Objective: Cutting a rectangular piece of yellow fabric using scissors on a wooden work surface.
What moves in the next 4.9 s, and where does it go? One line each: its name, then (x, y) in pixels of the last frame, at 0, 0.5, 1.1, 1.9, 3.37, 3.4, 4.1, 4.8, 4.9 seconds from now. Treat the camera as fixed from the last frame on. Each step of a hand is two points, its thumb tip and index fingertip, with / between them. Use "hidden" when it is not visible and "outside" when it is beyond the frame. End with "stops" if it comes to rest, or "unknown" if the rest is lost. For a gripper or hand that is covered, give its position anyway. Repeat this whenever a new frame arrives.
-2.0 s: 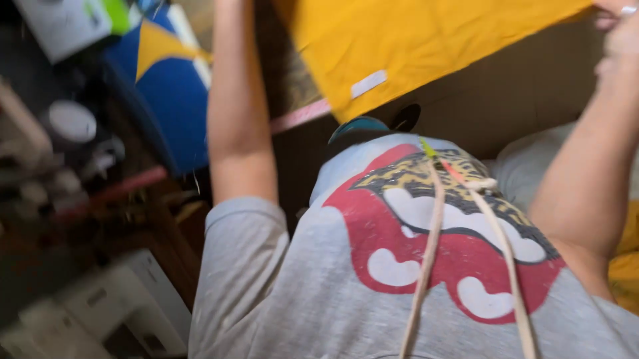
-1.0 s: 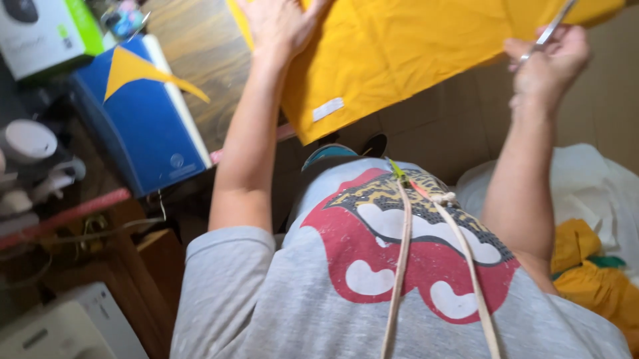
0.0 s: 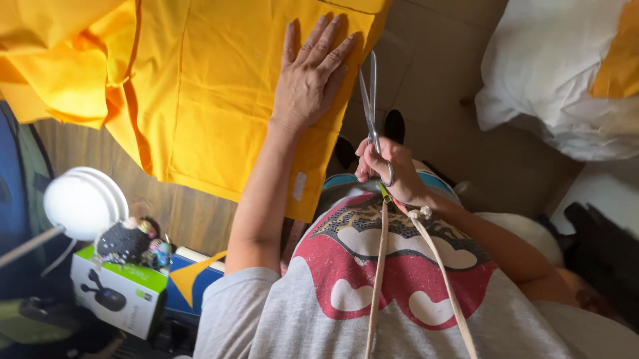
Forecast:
metal scissors: (372, 125) (375, 121) (373, 115) (357, 74) (370, 71) (369, 71) (369, 71) (378, 64) (382, 54)
left hand: (350, 65)/(356, 34) (356, 76)/(356, 36) (347, 70)/(349, 33) (342, 49)/(352, 17) (202, 26)/(188, 31) (201, 26)/(187, 31) (198, 23)/(183, 19) (315, 72)/(267, 19) (316, 72)/(267, 19)
right hand: (368, 148)/(359, 156) (367, 144)/(362, 154) (364, 133)/(359, 149) (328, 104)/(359, 98) (357, 87)/(357, 97) (357, 87)/(357, 97) (358, 87)/(357, 98) (370, 88)/(375, 100) (384, 86)/(381, 91)

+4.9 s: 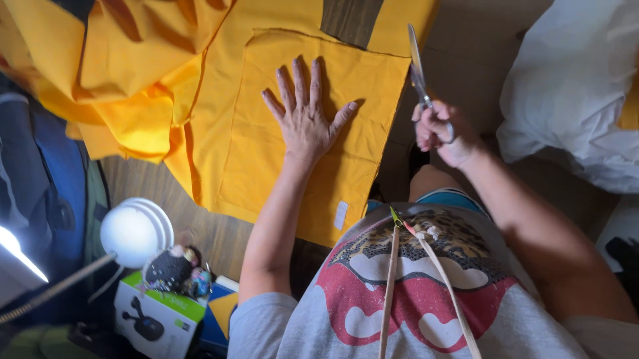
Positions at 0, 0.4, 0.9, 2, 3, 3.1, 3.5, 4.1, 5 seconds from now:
metal scissors: (421, 88) (435, 79) (445, 72) (416, 70) (419, 75) (418, 73) (420, 75) (435, 66) (435, 67)
yellow fabric rectangle with white label: (312, 138) (312, 135) (306, 134) (304, 134) (311, 123) (311, 123) (307, 123) (301, 136) (304, 139)
left hand: (359, 105)/(316, 61) (355, 110)/(314, 60) (388, 87)/(328, 56) (393, 86)/(328, 55) (393, 88)/(334, 56) (393, 89)/(334, 56) (393, 90)/(332, 58) stops
right hand: (425, 116)/(419, 122) (460, 110)/(451, 113) (474, 95)/(471, 96) (427, 110)/(422, 112) (407, 108)/(400, 106) (406, 109)/(403, 111) (425, 113)/(432, 112) (464, 88)/(461, 89) (464, 90)/(468, 88)

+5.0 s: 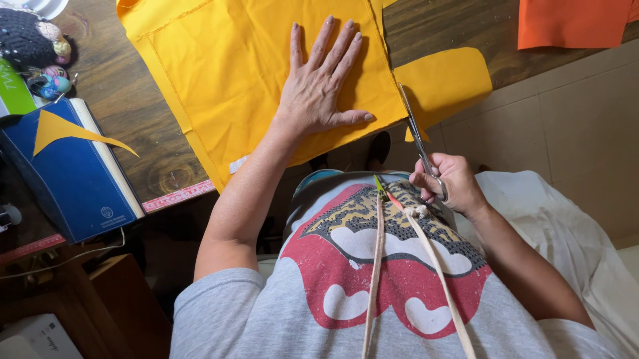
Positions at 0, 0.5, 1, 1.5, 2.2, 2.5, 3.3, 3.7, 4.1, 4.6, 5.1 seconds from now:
metal scissors: (416, 137) (412, 121) (407, 107) (400, 88) (396, 101) (397, 95) (392, 77) (394, 75) (390, 62) (382, 45) (375, 31)
yellow fabric rectangle with white label: (275, 75) (274, 71) (272, 68) (273, 65) (271, 62) (273, 63) (266, 62) (267, 63) (264, 64) stops
left hand: (377, 121)/(362, 36) (378, 122)/(361, 32) (378, 123)/(360, 31) (375, 120)/(357, 31) (360, 23)/outside (366, 41)/outside (365, 50)/outside (365, 51)/outside (364, 50)/outside (363, 51)/outside (363, 52)/outside
right hand: (413, 172)/(416, 173) (407, 153)/(411, 154) (398, 144)/(408, 146) (390, 123)/(393, 126) (387, 139)/(393, 140) (390, 134)/(397, 137) (380, 113)/(392, 117) (380, 110)/(395, 116) (374, 99)/(389, 104) (368, 84)/(383, 92) (361, 67)/(376, 75)

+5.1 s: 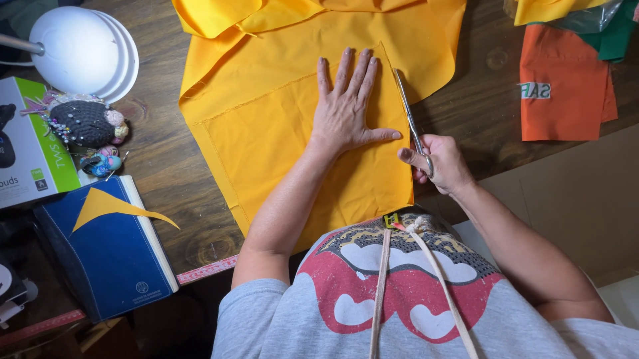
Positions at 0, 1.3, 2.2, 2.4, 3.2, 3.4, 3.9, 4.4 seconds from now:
metal scissors: (410, 122) (404, 98) (399, 82) (398, 82) (459, 144) (445, 149) (437, 135) (427, 136)
yellow fabric rectangle with white label: (312, 150) (308, 154) (314, 155) (313, 157) (321, 160) (329, 170) (334, 169) (325, 164)
large yellow fabric sheet: (305, 32) (305, 32) (305, 32) (305, 32) (305, 32) (353, 67) (445, 133) (434, 106)
left hand: (402, 140)/(374, 59) (400, 138)/(375, 60) (401, 141)/(380, 61) (401, 140)/(380, 61) (394, 144)/(383, 101) (379, 183)/(373, 155) (302, 239)/(253, 233) (282, 233)/(246, 233)
right hand: (401, 152)/(409, 155) (392, 123)/(403, 129) (386, 105)/(402, 115) (386, 107)/(402, 116) (444, 178)/(459, 168) (431, 183)/(447, 170) (424, 176)/(439, 163) (430, 175)/(434, 164)

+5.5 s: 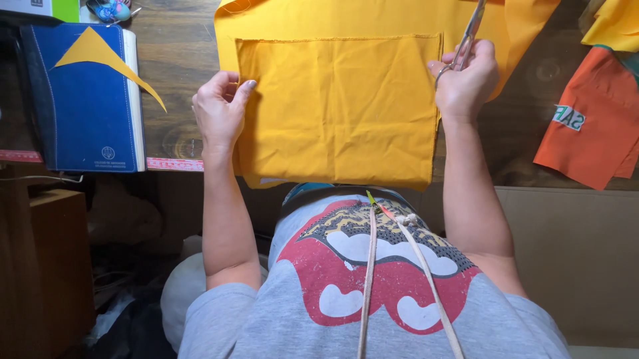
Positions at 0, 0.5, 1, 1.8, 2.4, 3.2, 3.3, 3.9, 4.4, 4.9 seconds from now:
metal scissors: (468, 35) (473, 36) (469, 23) (467, 92) (459, 107) (458, 78) (458, 77) (451, 80) (445, 70) (446, 72)
yellow fabric rectangle with white label: (337, 112) (335, 111) (336, 102) (337, 104) (340, 106) (350, 98) (350, 98) (333, 104) stops
large yellow fabric sheet: (384, 18) (385, 17) (396, 7) (405, 6) (415, 5) outside stops
left hand: (252, 81)/(243, 84) (244, 81)/(237, 83) (240, 57)/(231, 64) (243, 65)/(232, 69) (242, 63)/(236, 71) (399, 154)/(378, 93) (399, 151)/(376, 94) (418, 76)/(421, 36) (427, 72)/(430, 24) (429, 74)/(428, 25)
right hand: (429, 62)/(459, 51) (446, 61)/(461, 50) (450, 39)/(461, 27) (455, 113)/(450, 121) (455, 124)/(448, 135) (454, 96)/(445, 113) (454, 95)/(447, 113) (443, 98)/(437, 109) (431, 87)/(436, 104) (429, 91)/(436, 106)

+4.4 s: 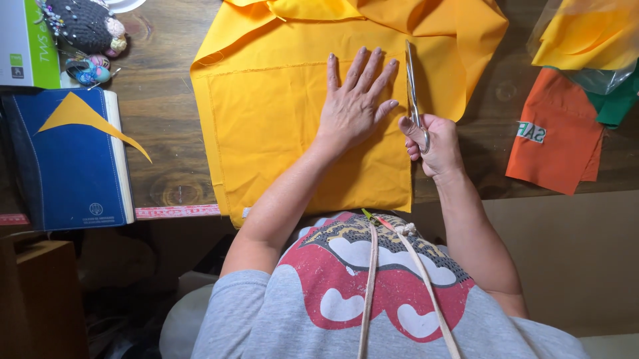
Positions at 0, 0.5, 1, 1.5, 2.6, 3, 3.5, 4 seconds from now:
metal scissors: (413, 100) (414, 101) (424, 89) (425, 81) (456, 26) (453, 17) (442, 16) (429, 19)
left hand: (397, 103)/(394, 60) (399, 104)/(393, 61) (400, 102)/(383, 65) (398, 107)/(374, 70) (398, 106)/(379, 68) (397, 106)/(382, 64) (399, 104)/(382, 63) (399, 105)/(372, 60)
right hand: (402, 117)/(409, 131) (401, 121)/(409, 132) (418, 113)/(420, 120) (412, 100)/(420, 109) (488, 47)/(481, 42) (494, 37)/(491, 26) (482, 29)/(471, 25) (466, 33)/(458, 30)

